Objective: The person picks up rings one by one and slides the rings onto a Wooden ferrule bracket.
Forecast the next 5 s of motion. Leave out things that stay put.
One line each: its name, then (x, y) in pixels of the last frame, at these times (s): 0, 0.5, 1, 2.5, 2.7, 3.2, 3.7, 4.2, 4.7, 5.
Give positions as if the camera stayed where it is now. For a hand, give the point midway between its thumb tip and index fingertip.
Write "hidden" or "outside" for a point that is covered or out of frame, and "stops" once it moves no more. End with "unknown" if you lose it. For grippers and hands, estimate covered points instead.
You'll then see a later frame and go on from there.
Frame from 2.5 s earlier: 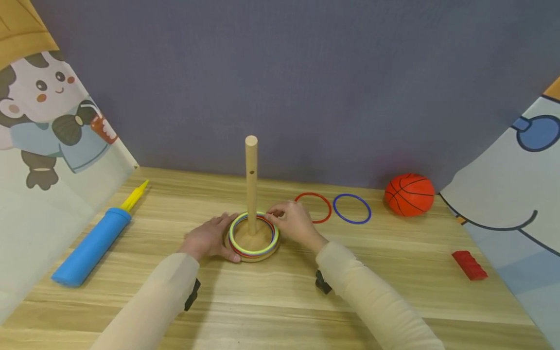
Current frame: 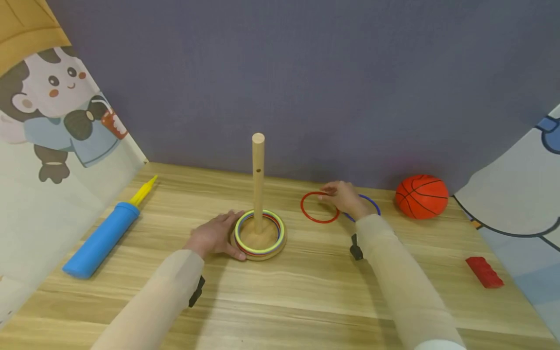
red plastic ring: (320, 207) (320, 210) (320, 224) (333, 237) (336, 237) (329, 226) (316, 201) (290, 167) (274, 162) (270, 185)
right hand: (322, 194) (321, 198) (320, 210) (340, 217) (344, 216) (342, 203) (332, 175) (310, 136) (294, 139) (289, 163)

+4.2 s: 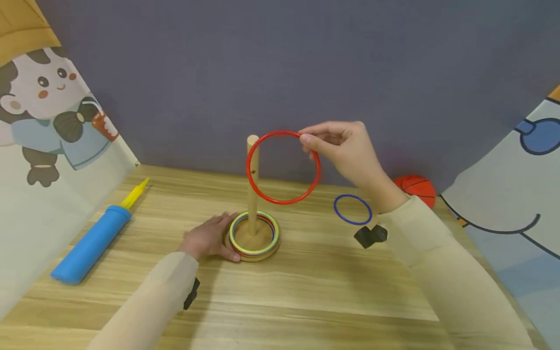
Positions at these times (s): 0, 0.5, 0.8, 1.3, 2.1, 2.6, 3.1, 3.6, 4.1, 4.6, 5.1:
red plastic ring: (283, 167) (267, 163) (263, 185) (257, 212) (254, 228) stops
right hand: (303, 137) (287, 141) (282, 164) (276, 194) (269, 212) (268, 214) (270, 215) (275, 215) (301, 213) (332, 207) (354, 203)

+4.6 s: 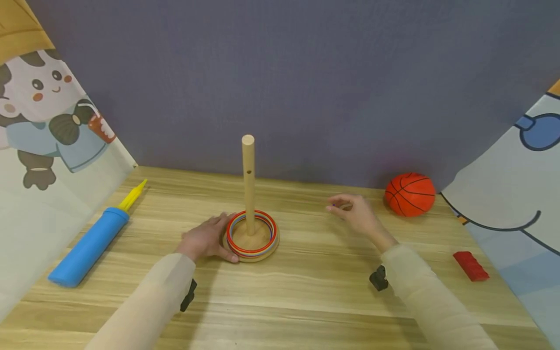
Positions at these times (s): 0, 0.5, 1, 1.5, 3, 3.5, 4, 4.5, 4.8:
blue plastic ring: (352, 208) (352, 208) (352, 208) (352, 208) (341, 224) (342, 225) (340, 220) (329, 214) (319, 204)
right hand: (331, 206) (352, 202) (361, 201) (360, 201) (352, 211) (356, 210) (355, 203) (344, 194) (336, 182)

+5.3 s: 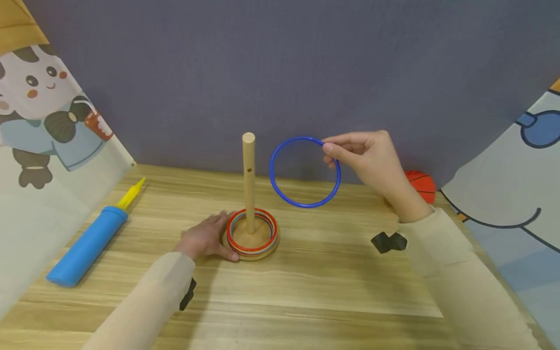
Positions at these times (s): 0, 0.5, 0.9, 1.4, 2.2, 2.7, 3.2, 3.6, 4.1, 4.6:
blue plastic ring: (305, 172) (277, 142) (260, 157) (258, 187) (253, 222) (251, 229) stops
right hand: (326, 147) (302, 117) (280, 135) (276, 168) (267, 202) (265, 210) stops

